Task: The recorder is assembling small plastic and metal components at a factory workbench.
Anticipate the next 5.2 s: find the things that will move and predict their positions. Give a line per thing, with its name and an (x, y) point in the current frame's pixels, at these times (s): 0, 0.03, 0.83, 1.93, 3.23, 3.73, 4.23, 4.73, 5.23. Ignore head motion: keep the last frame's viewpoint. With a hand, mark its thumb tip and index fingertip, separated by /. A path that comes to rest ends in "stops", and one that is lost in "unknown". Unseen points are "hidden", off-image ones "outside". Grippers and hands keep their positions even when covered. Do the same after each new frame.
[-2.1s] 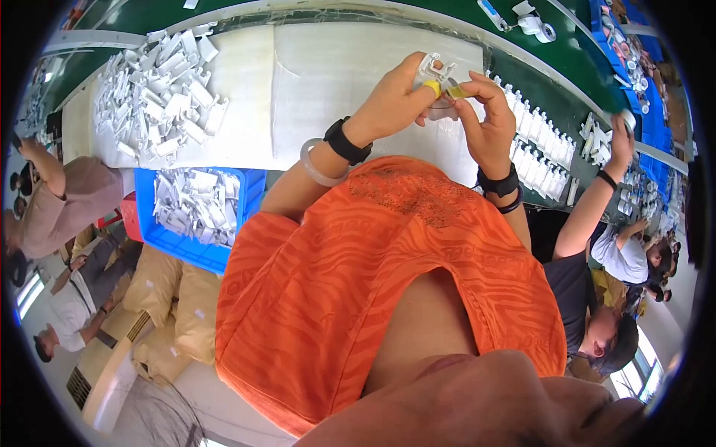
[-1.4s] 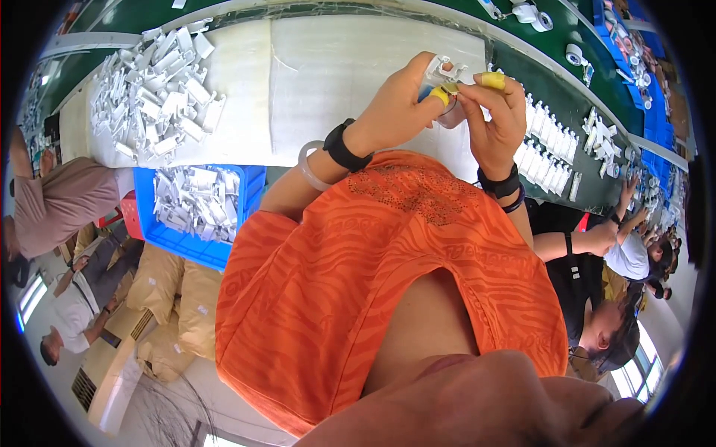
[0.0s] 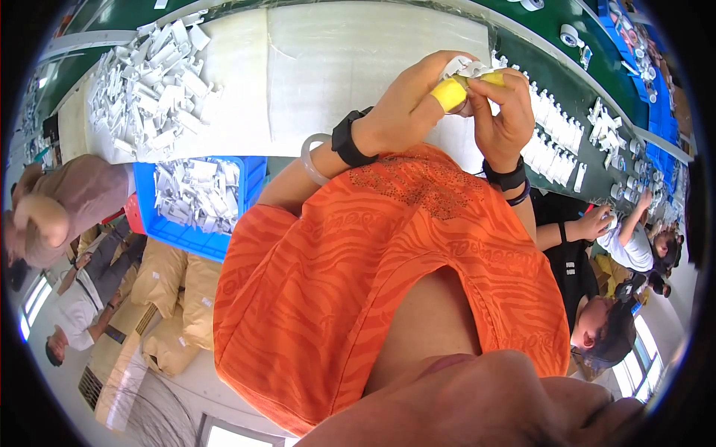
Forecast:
white mini fan assembly with battery handle: (461, 76) (460, 77) (454, 78) (455, 77) outside stops
white mini fan assembly with battery handle: hidden hidden hidden hidden (438, 21) (442, 96) (433, 84) (461, 95) (461, 90)
left hand: (446, 88)/(472, 62) (449, 89)/(473, 62) (452, 86)/(459, 69) (449, 91)/(455, 89) (393, 10)/outside (409, 80)/(425, 57) (434, 58)/(442, 61) (451, 87)/(472, 70) (444, 102)/(472, 73)
right hand: (465, 90)/(471, 80) (465, 90)/(472, 80) (465, 95)/(468, 85) (459, 96)/(463, 89) outside/(430, 3) (442, 94)/(440, 100) (467, 92)/(477, 94) (475, 106)/(485, 97) (469, 104)/(480, 97)

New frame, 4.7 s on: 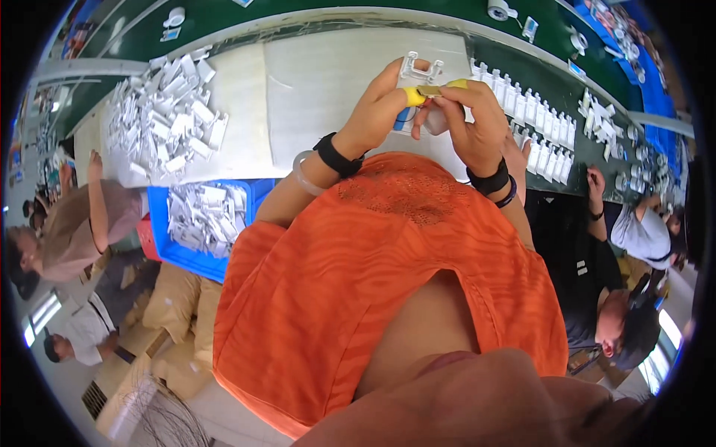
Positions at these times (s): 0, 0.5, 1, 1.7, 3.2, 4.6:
white mini fan assembly with battery handle: (423, 95) (424, 90) (426, 87) (426, 92) (419, 88) outside
left hand: (412, 88)/(432, 72) (408, 103)/(431, 73) (414, 103)/(433, 81) (434, 114)/(428, 89) (415, 91)/(425, 87) outside
right hand: (439, 103)/(442, 91) (433, 102)/(438, 92) (435, 101)/(437, 91) (435, 103)/(437, 93) (425, 100)/(425, 89) outside

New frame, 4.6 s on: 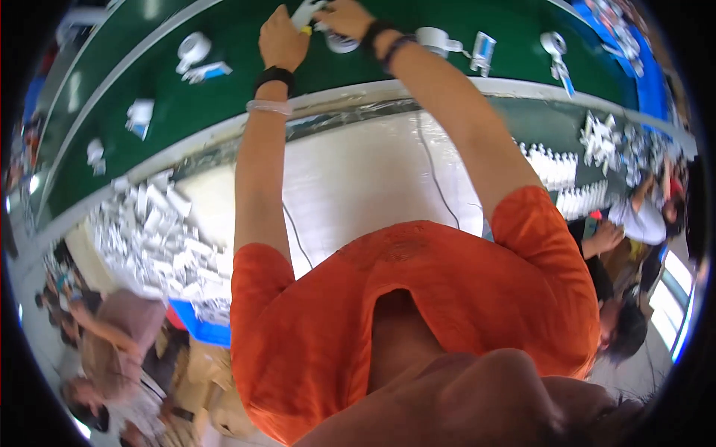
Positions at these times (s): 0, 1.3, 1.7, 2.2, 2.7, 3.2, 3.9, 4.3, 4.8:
white mini fan assembly with battery handle: (324, 25) (408, 196) (410, 194) (411, 198) (406, 200) (409, 205) (414, 200) (297, 127) hidden
white mini fan assembly with battery handle: (455, 47) (455, 47) (455, 47) (455, 47) (455, 47) (455, 47) (455, 47) (455, 47) (355, 42)
left hand: (294, 33)/(277, 15) (398, 212)/(413, 175) (397, 216)/(415, 178) (412, 215)/(410, 186) (404, 211)/(402, 196) (406, 220)/(413, 195) (404, 216)/(411, 198) (266, 119)/(275, 101) (229, 105)/(215, 91)
right hand: (301, 23)/(314, 26) (423, 204)/(424, 203) (424, 202)/(423, 204) (425, 199)/(423, 200) (419, 202)/(417, 202) (420, 206)/(417, 211) (418, 206)/(414, 213) (410, 94)/(398, 83) (380, 48)/(374, 45)

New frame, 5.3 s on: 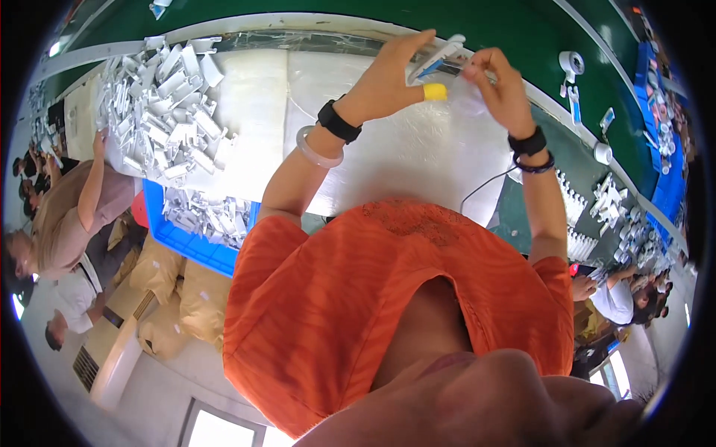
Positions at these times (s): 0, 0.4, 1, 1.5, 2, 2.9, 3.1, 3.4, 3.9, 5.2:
white mini fan assembly with battery handle: (450, 67) (459, 164) (487, 169) (493, 160) (491, 165) (495, 166) (496, 165) (498, 166) (497, 167) hidden
left hand: (433, 85)/(431, 36) (453, 152)/(460, 131) (456, 136)/(475, 121) (460, 146)/(478, 124) (473, 161)/(473, 128) (478, 165)/(474, 127) (478, 161)/(476, 129) (475, 157)/(478, 132) (469, 157)/(479, 140) (417, 70)/(426, 50)
right hand: (466, 73)/(471, 66) (469, 151)/(474, 142) (479, 148)/(488, 141) (479, 146)/(487, 142) (478, 146)/(486, 141) (485, 153)/(493, 148) (486, 152)/(492, 147) (488, 152)/(493, 148) (483, 155)/(489, 151) (509, 54)/(509, 49)

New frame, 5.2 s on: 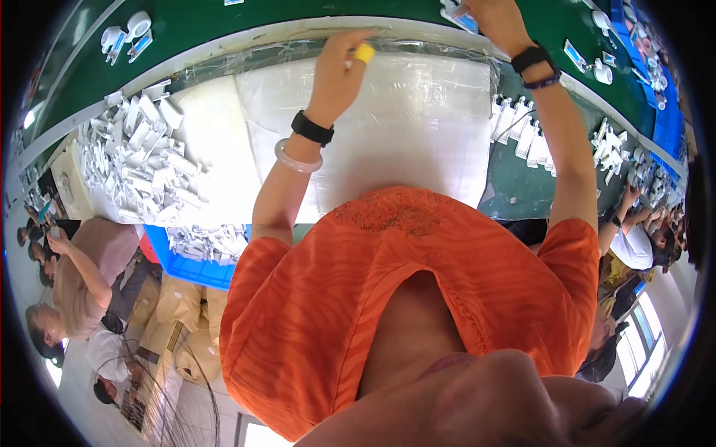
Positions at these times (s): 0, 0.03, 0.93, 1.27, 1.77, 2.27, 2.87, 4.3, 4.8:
white mini fan assembly with battery handle: (459, 15) (452, 15) (432, 122) (440, 116) (448, 115) (450, 121) (433, 108) hidden hidden
bunch of white LED panel housings: (609, 150) (609, 150) (609, 150) (609, 150) (609, 150) (609, 150) (609, 150) (609, 150) (619, 166)
left hand: (364, 58)/(367, 34) (373, 59)/(374, 31) (428, 105)/(443, 95) (432, 122)/(447, 100) (433, 128)/(453, 105) (446, 136)/(459, 105) (422, 113)/(428, 102) (592, 138)/(586, 128) (588, 126)/(588, 104)
right hand: (464, 14)/(463, 9) (464, 20)/(463, 13) (460, 121)/(468, 111) (453, 129)/(460, 122) (454, 126)/(460, 120) (459, 130)/(462, 125) (435, 125)/(440, 118) (589, 156)/(593, 162) (614, 156)/(622, 170)

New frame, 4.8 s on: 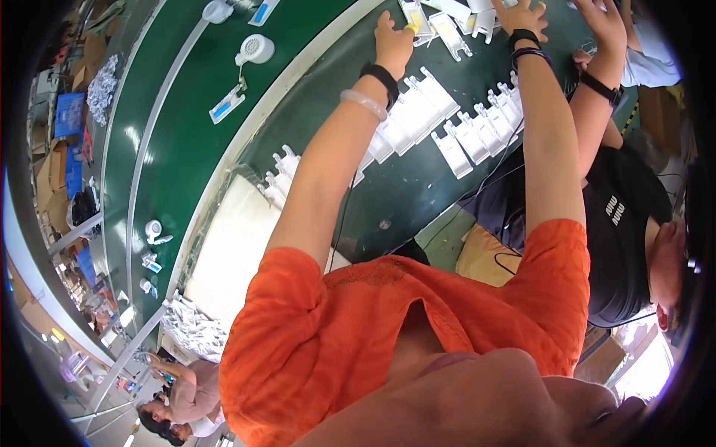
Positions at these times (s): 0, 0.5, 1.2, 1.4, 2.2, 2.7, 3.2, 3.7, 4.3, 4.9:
bunch of white LED panel housings: (450, 20) (436, 18) (441, 14) (424, 50) (280, 228) (275, 239) stops
single white LED panel housing: hidden hidden hidden hidden (317, 190) (317, 190) (318, 185) (325, 186) (305, 209) (366, 225)
left hand: (409, 32)/(386, 14) (425, 21)/(399, 6) (431, 13)/outside (413, 47)/(390, 11) (270, 259)/(253, 243) (306, 225)/(303, 210) (318, 204)/(312, 199) (327, 205)/(316, 199) (311, 232)/(299, 227) (361, 232)/(357, 215)
right hand: outside (463, 0)/outside (442, 4)/(446, 3) (429, 33)/(429, 25) (294, 235)/(288, 218) (297, 97)/(299, 81) (351, 190)/(351, 179) (341, 178)/(349, 165) (334, 174)/(344, 163) (351, 173)/(341, 169)

